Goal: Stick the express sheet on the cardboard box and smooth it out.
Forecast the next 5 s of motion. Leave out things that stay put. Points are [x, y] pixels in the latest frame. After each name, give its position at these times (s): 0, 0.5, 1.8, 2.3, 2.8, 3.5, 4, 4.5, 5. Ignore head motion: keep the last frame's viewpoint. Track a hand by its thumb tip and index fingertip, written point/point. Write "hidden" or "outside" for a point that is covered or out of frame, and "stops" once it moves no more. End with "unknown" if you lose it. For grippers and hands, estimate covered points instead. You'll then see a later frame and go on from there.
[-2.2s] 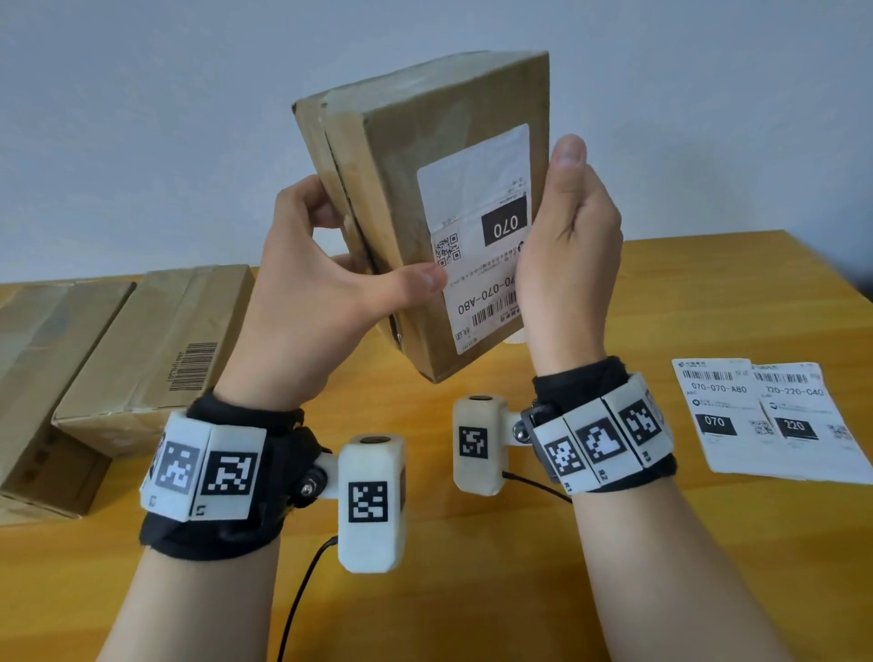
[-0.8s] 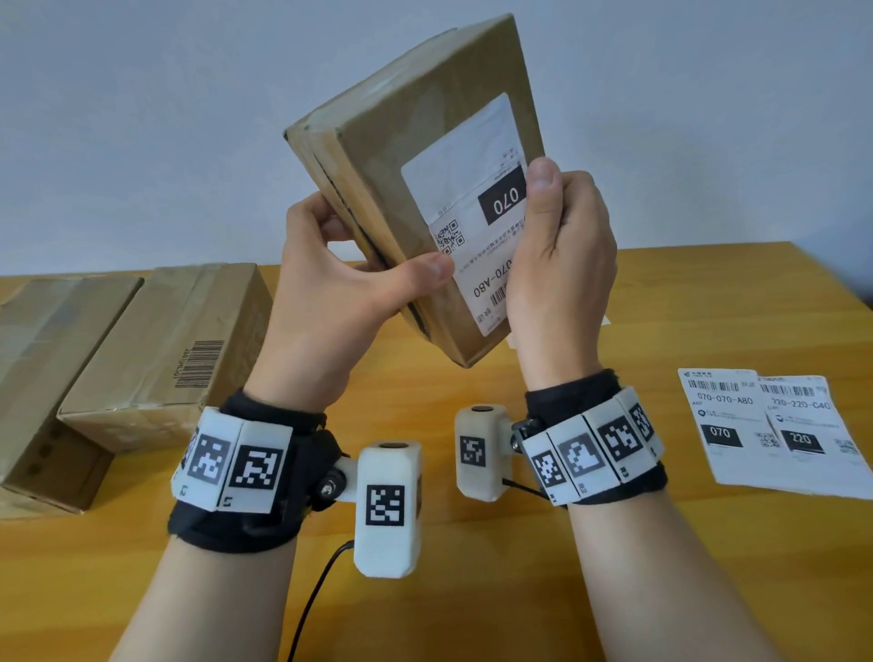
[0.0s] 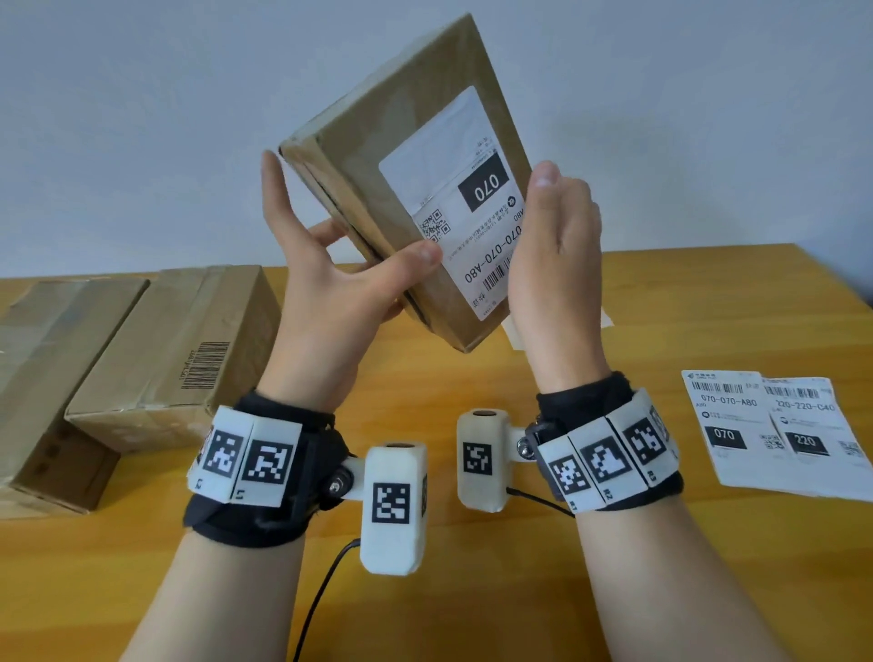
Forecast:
cardboard box with white label: [412, 180] [455, 243] [455, 230] [433, 210] [468, 237] [487, 240] [487, 233] [479, 222] [459, 255]
left hand: [440, 251]/[285, 156] [413, 231]/[325, 173] [413, 216]/[340, 168] [392, 208]/[291, 156] [442, 247]/[380, 239] [459, 261]/[390, 247] [457, 266]/[396, 230] [478, 282]/[401, 227] [474, 278]/[388, 243]
right hand: [546, 165]/[524, 202] [524, 171]/[567, 157] [621, 171]/[641, 139] [523, 169]/[531, 182] [506, 173]/[565, 165] [586, 159]/[594, 192] [644, 187]/[606, 217] [563, 173]/[556, 168] [504, 177]/[523, 185]

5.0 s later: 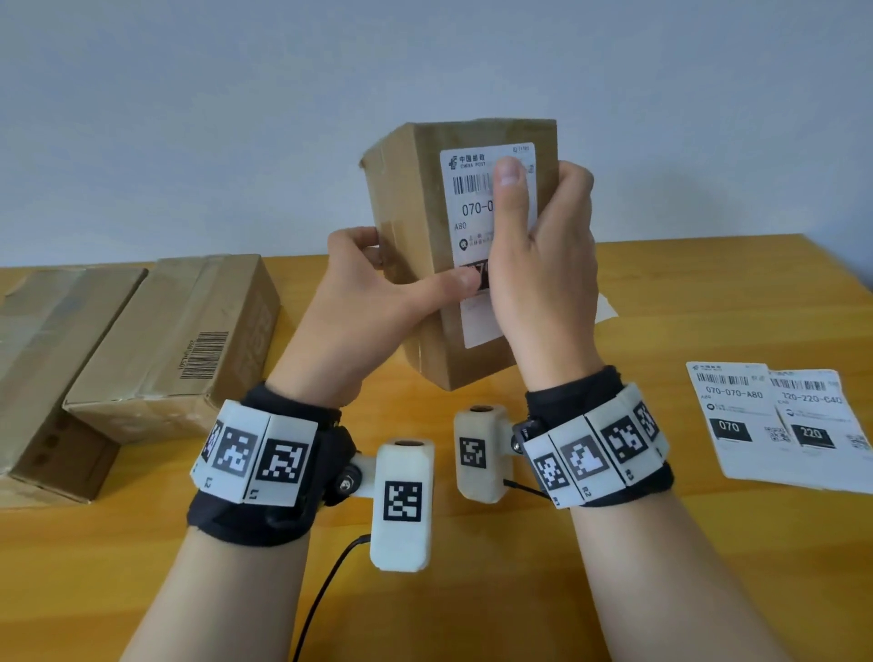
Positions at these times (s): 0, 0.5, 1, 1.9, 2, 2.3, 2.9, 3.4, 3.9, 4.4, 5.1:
cardboard box with white label: [461, 243] [435, 222] [445, 234] [393, 215] [406, 231] [409, 230] [373, 201] [405, 215] [406, 209] [415, 231] [435, 277]
left hand: [477, 266]/[389, 230] [449, 243]/[362, 203] [448, 243]/[373, 206] [403, 236]/[314, 196] [417, 254]/[312, 193] [404, 264]/[339, 197] [381, 213]/[317, 201] [397, 234]/[348, 206] [412, 212]/[345, 200] [415, 229]/[374, 181] [443, 258]/[393, 191]
right hand: [509, 160]/[528, 171] [581, 134]/[567, 135] [479, 186]/[453, 233] [441, 266]/[434, 308] [452, 233]/[438, 278] [463, 202]/[437, 237] [422, 272]/[417, 308] [478, 190]/[449, 218] [437, 234]/[422, 269] [454, 222]/[433, 262] [486, 164]/[446, 194]

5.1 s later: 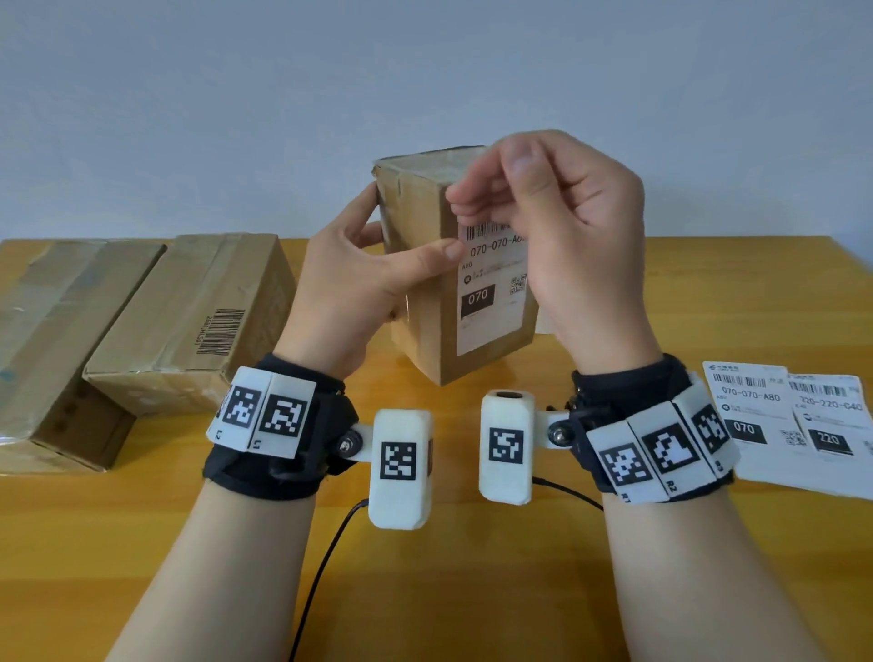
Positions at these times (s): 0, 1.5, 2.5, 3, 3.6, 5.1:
cardboard box with white label: [454, 262] [436, 217] [459, 229] [431, 184] [436, 218] [479, 362]
left hand: [464, 242]/[416, 173] [438, 209]/[403, 178] [447, 227]/[407, 176] [411, 195]/[389, 172] [414, 209]/[394, 191] [474, 273]/[458, 266]
right hand: [515, 146]/[472, 176] [515, 168]/[479, 210] [639, 130]/[599, 152] [510, 174]/[478, 205] [592, 167]/[559, 166] [684, 323]/[656, 309]

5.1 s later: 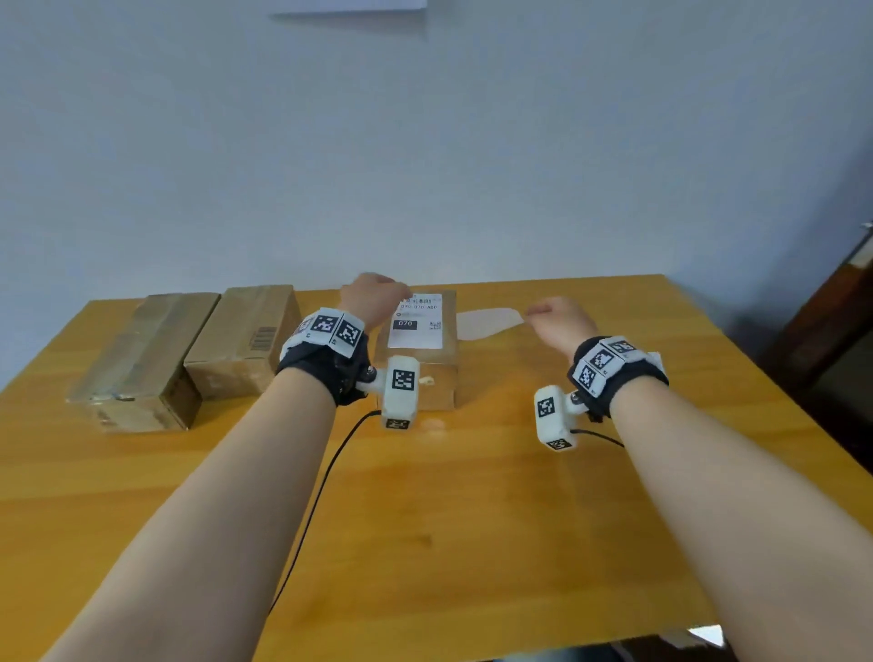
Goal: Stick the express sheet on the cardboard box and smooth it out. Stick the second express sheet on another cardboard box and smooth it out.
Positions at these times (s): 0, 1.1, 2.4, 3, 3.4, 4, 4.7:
white express sheet marked 070: hidden [558, 378] [373, 239] [371, 236] [393, 251] [397, 261] [346, 271]
translucent label backing paper: hidden hidden [393, 269] [459, 276] [495, 305] [479, 317] [479, 317]
left hand: [408, 292]/[403, 292] [438, 320]/[423, 319] [365, 220]/[378, 227] [354, 253]/[361, 250] [375, 267]/[383, 264] [377, 272]/[386, 270] [345, 263]/[362, 279]
right hand: [529, 316]/[520, 313] [573, 346]/[559, 330] [401, 224]/[392, 197] [509, 290]/[506, 271] [528, 316]/[531, 303] [497, 285]/[495, 279] [366, 278]/[371, 285]

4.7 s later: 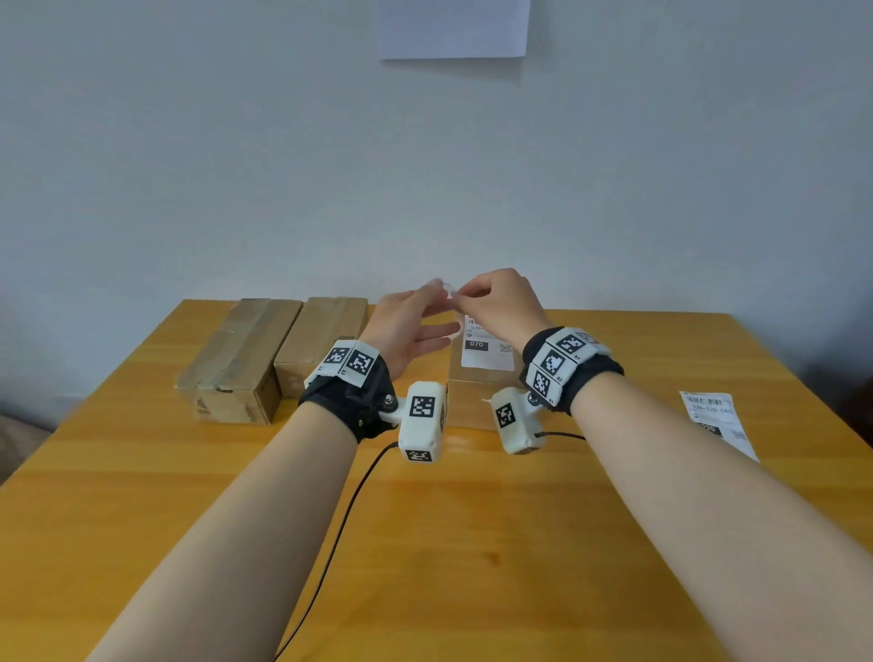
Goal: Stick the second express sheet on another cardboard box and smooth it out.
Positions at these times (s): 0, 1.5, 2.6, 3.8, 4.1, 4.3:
cardboard box with white label: [483, 369] [624, 371] [652, 382] stops
small cardboard box with printed barcode: [319, 341] [319, 341] [402, 361] [492, 415] stops
white express sheet marked 070: [449, 291] [596, 313] [477, 322] [492, 364] [487, 353] [497, 362]
left hand: [435, 283]/[446, 298] [515, 339]/[520, 336] [400, 369]/[357, 346] [475, 389]/[474, 390] [466, 371]/[449, 355] [467, 371]/[467, 370]
right hand: [451, 298]/[454, 304] [629, 315]/[620, 323] [502, 314]/[503, 314] [513, 352]/[517, 365] stops

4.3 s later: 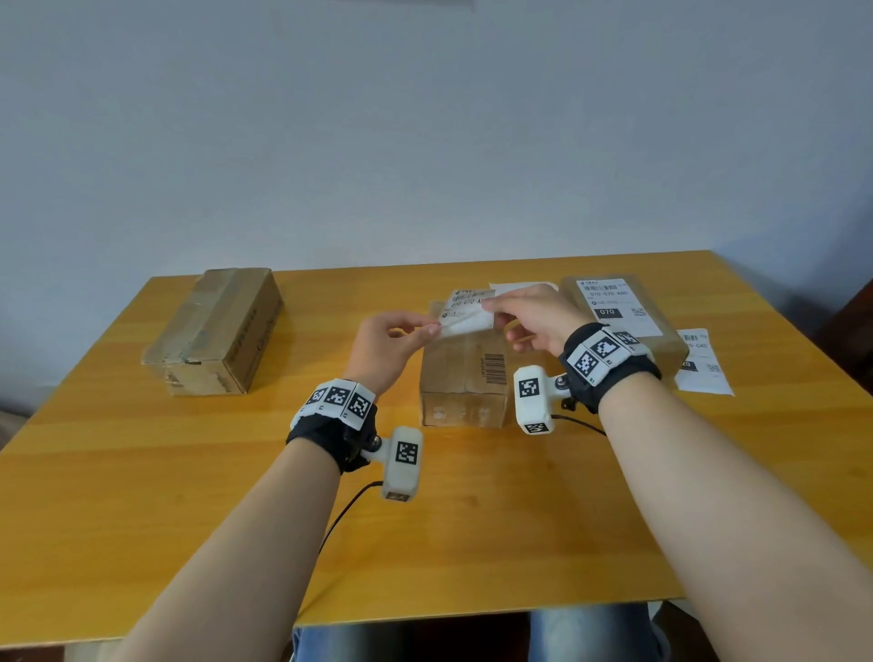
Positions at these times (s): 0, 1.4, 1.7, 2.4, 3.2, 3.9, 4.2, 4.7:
small cardboard box with printed barcode: [464, 364] [464, 364] [464, 364] [464, 364] [463, 365] [435, 294] [432, 288] [436, 285]
white express sheet marked 070: [467, 313] [465, 333] [465, 332] [465, 335] [463, 334] [446, 294] stops
left hand: [436, 324]/[436, 323] [447, 366]/[449, 360] [445, 365]/[447, 360] [446, 367]/[449, 363] [451, 350]/[427, 347] [423, 290]/[398, 301] [421, 281]/[387, 284] [422, 281]/[416, 273]
right hand: [485, 305]/[485, 311] [482, 313]/[490, 312] [483, 313]/[488, 311] [480, 317]/[487, 313] [474, 338]/[485, 341] [456, 264]/[466, 251] [458, 240]/[448, 256] [448, 249]/[434, 267]

